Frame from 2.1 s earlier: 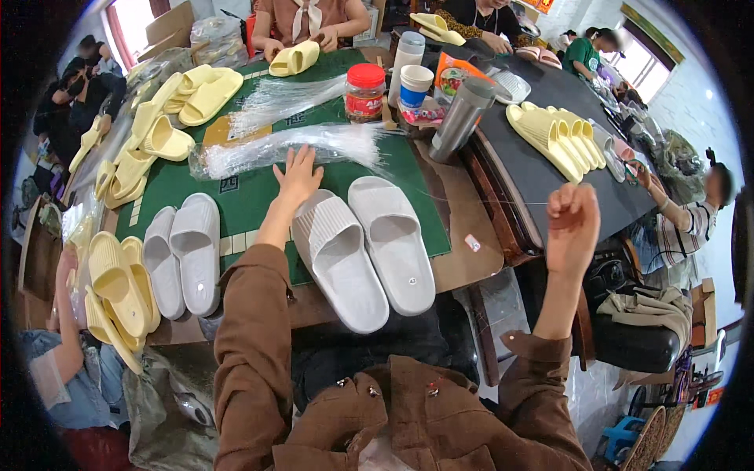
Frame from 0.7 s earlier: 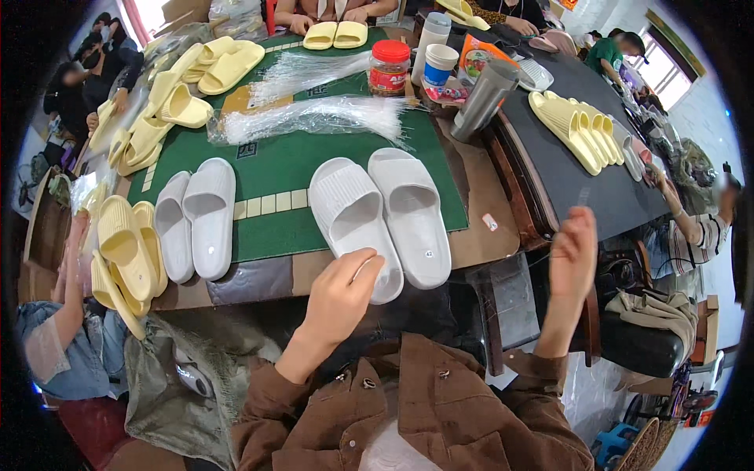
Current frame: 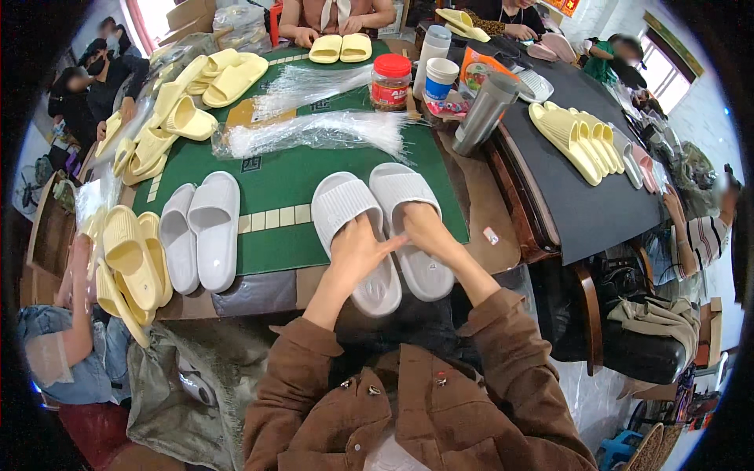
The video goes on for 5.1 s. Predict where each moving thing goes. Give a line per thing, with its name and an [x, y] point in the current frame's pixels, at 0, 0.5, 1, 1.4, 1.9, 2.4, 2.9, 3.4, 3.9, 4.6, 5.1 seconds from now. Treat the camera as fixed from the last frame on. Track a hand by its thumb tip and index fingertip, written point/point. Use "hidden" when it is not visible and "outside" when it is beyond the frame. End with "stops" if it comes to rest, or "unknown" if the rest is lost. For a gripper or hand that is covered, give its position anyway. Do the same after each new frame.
grey slide slipper (left foot): [352, 235] [352, 242] [350, 244] [352, 242] [353, 242] [353, 243] [353, 241] [353, 243] [346, 246] [351, 257] [351, 257]
grey slide slipper (right foot): [411, 227] [410, 237] [409, 240] [409, 238] [410, 247] stops
thin clear plastic tie: hidden hidden hidden hidden hidden [376, 184] [367, 179] [356, 174] [376, 173] [377, 159] [373, 161]
left hand: [405, 241]/[358, 205] [396, 244]/[371, 232] [393, 248]/[372, 233] [399, 239]/[371, 229] [394, 232]/[374, 230] [396, 233]/[377, 242] [399, 231]/[377, 238] [404, 230]/[377, 236] [395, 239]/[366, 237] [375, 162]/[377, 161] [365, 160]/[371, 165]
right hand: [407, 217]/[401, 212] [396, 226]/[396, 224] [394, 219]/[394, 224] [393, 217]/[394, 227] [413, 210]/[408, 213] [383, 181]/[390, 175] [363, 156]/[365, 166] [358, 170]/[364, 168] [376, 164]/[381, 168] [378, 153]/[378, 151] [384, 155]/[383, 150]

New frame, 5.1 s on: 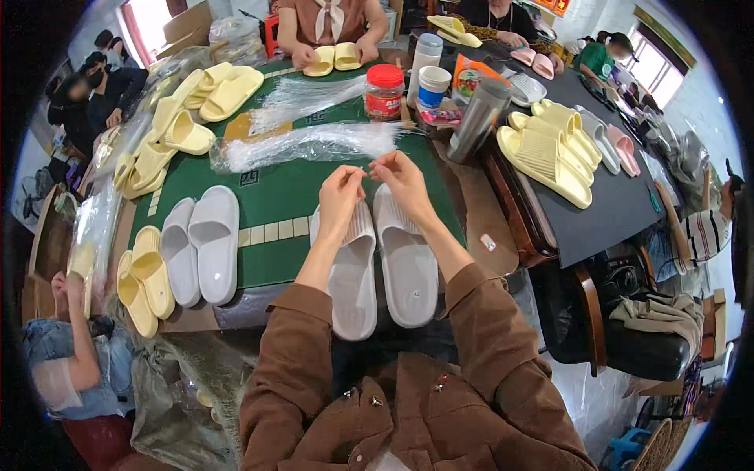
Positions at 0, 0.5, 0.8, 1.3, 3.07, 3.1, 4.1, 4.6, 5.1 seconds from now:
grey slide slipper (left foot): [349, 268] [349, 268] [349, 268] [349, 268] [341, 257] [340, 257] [302, 251] [276, 250] [220, 253]
grey slide slipper (right foot): [406, 257] [406, 257] [406, 257] [406, 257] [410, 255] [410, 255] [365, 253] [337, 246] [273, 244]
yellow slide slipper (left foot): [543, 166] [543, 166] [543, 166] [543, 166] [539, 161] [539, 161] [415, 231] [408, 237] [408, 237]
yellow slide slipper (right foot): [555, 147] [555, 147] [555, 147] [555, 147] [549, 137] [548, 138] [471, 239] [468, 242] [471, 236]
thin clear plastic tie: [366, 173] [363, 174] [363, 175] [361, 179] [379, 188] [379, 188] [379, 188] [379, 188] hidden
left hand: [359, 172]/[365, 177] [358, 173]/[364, 179] [358, 175]/[364, 182] [358, 176]/[359, 186] [381, 244]/[388, 215] [381, 244]/[389, 216] [342, 238]/[348, 206] [314, 233]/[316, 199] [249, 232]/[250, 201]
right hand: [377, 167]/[376, 161] [371, 174]/[370, 171] [370, 174]/[369, 170] [368, 176]/[367, 176] [550, 151]/[556, 142] [549, 150]/[556, 142] [448, 225]/[459, 230] [444, 172]/[446, 168] [497, 157]/[492, 157]

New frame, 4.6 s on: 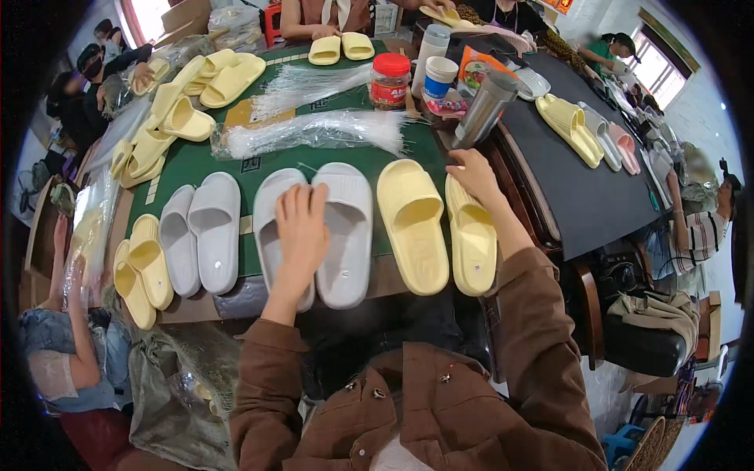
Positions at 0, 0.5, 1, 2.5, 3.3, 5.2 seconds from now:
grey slide slipper (left foot): [280, 238] [222, 241] [213, 240] stops
grey slide slipper (right foot): [343, 234] [277, 232] [264, 229] stops
yellow slide slipper (left foot): [413, 226] [413, 226] [413, 226] [358, 238] [368, 248] [369, 248]
yellow slide slipper (right foot): [472, 233] [421, 238] stops
thin clear plastic tie: hidden hidden hidden hidden [386, 149] [399, 256]
left hand: [318, 221]/[322, 186] [251, 220]/[253, 188] [240, 217]/[240, 186] [375, 216]/[363, 191] [370, 202]/[360, 185] [357, 191]/[359, 174]
right hand: [450, 163]/[451, 159] [505, 150]/[500, 149] [571, 290]/[568, 291] [391, 142]/[382, 140] [394, 137]/[392, 135] [440, 303]/[433, 294]

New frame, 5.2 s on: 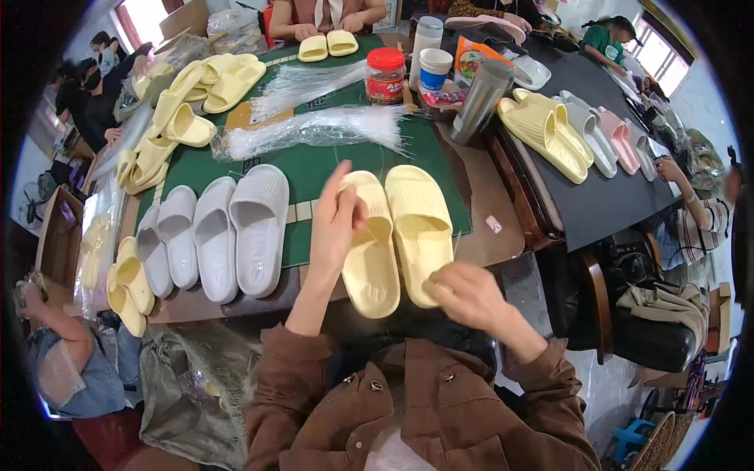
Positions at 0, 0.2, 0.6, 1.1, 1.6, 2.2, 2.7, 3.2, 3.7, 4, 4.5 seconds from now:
thin clear plastic tie: [395, 250] [370, 299] [393, 293] [378, 279] [401, 246] hidden hidden [385, 169] [383, 166] [377, 169] [376, 163]
left hand: [351, 186]/[354, 168] [335, 211]/[332, 196] [351, 272]/[343, 240] [355, 272]/[355, 259] [390, 247]/[369, 222] [409, 241]/[378, 224] [413, 245]/[385, 228] [410, 234]/[390, 237] [408, 230]/[387, 229] stops
right hand: [439, 296]/[431, 287] [426, 322]/[418, 314] [430, 276]/[425, 268] [415, 288]/[409, 281] [431, 254]/[427, 247] [414, 242]/[406, 220] [419, 240]/[408, 221] [421, 222]/[410, 209] [387, 159]/[393, 160] [376, 160]/[377, 162] [380, 158]/[376, 155]

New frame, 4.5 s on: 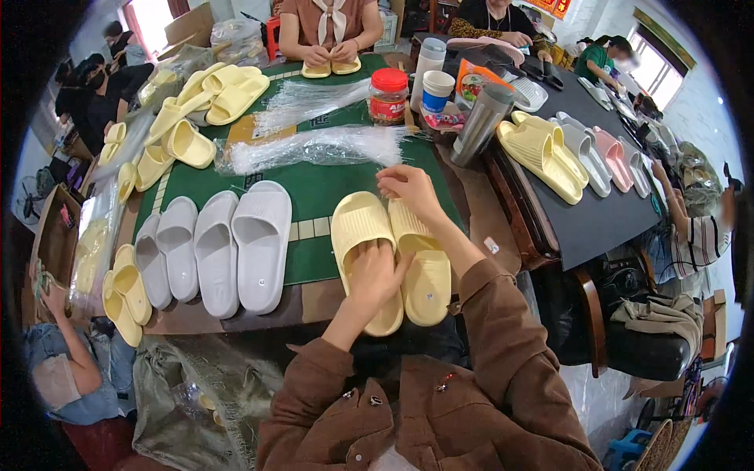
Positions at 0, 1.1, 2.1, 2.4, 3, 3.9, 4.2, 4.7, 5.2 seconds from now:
left hand: [408, 255]/[386, 248] [386, 179]/[388, 179] [375, 178]/[378, 181] [379, 181]/[380, 184] [376, 179]/[379, 183] [380, 180]/[383, 187] [377, 181]/[379, 187] [376, 184]/[380, 190] [365, 176]/[370, 182]
right hand: [383, 180]/[379, 176] [392, 174]/[388, 171] [388, 180]/[387, 177] [389, 181]/[388, 177] [388, 181]/[387, 177] [390, 180]/[390, 177] [388, 179]/[388, 177] [386, 183]/[387, 183] [423, 159]/[421, 150]

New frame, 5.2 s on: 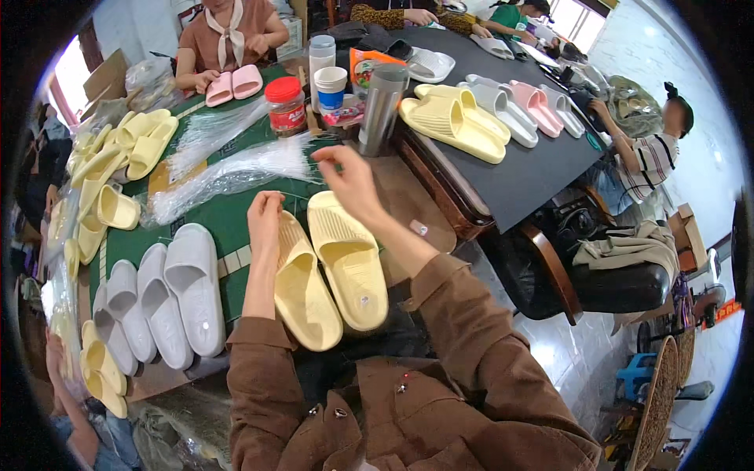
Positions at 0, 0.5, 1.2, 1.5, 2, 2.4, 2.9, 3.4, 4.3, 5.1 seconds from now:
yellow slide slipper (left foot): [304, 283] [304, 283] [304, 283] [304, 283] [296, 281] [297, 277] [299, 277] [269, 285] [180, 304] [178, 305]
yellow slide slipper (right foot): [350, 259] [350, 259] [350, 259] [350, 259] [350, 259] [348, 277] [348, 277] [312, 267] [220, 285] [213, 283]
yellow slide slipper (left foot): [451, 128] [448, 125] [453, 183] [371, 247] [358, 238] [355, 237] [355, 237] [363, 235] [274, 263] [272, 266]
yellow slide slipper (right foot): [467, 111] [463, 108] [471, 148] [399, 207] [385, 211] [393, 221] [388, 212] [388, 210] [315, 240] [318, 244]
left hand: [275, 194]/[282, 199] [282, 198]/[290, 200] [295, 196]/[296, 199] [294, 197]/[293, 192] [303, 282]/[298, 264] [333, 264]/[309, 256] [332, 259]/[319, 265] [291, 262]/[284, 271] [201, 281]/[183, 281] [309, 247]/[297, 214]
right hand: [323, 162]/[319, 154] [461, 113]/[464, 99] [467, 159]/[473, 157] [390, 223]/[401, 222] [373, 212]/[383, 216] [400, 201]/[380, 205] [362, 231]/[368, 213] [368, 218]/[373, 205] [278, 258]/[291, 221] [297, 162]/[291, 157]

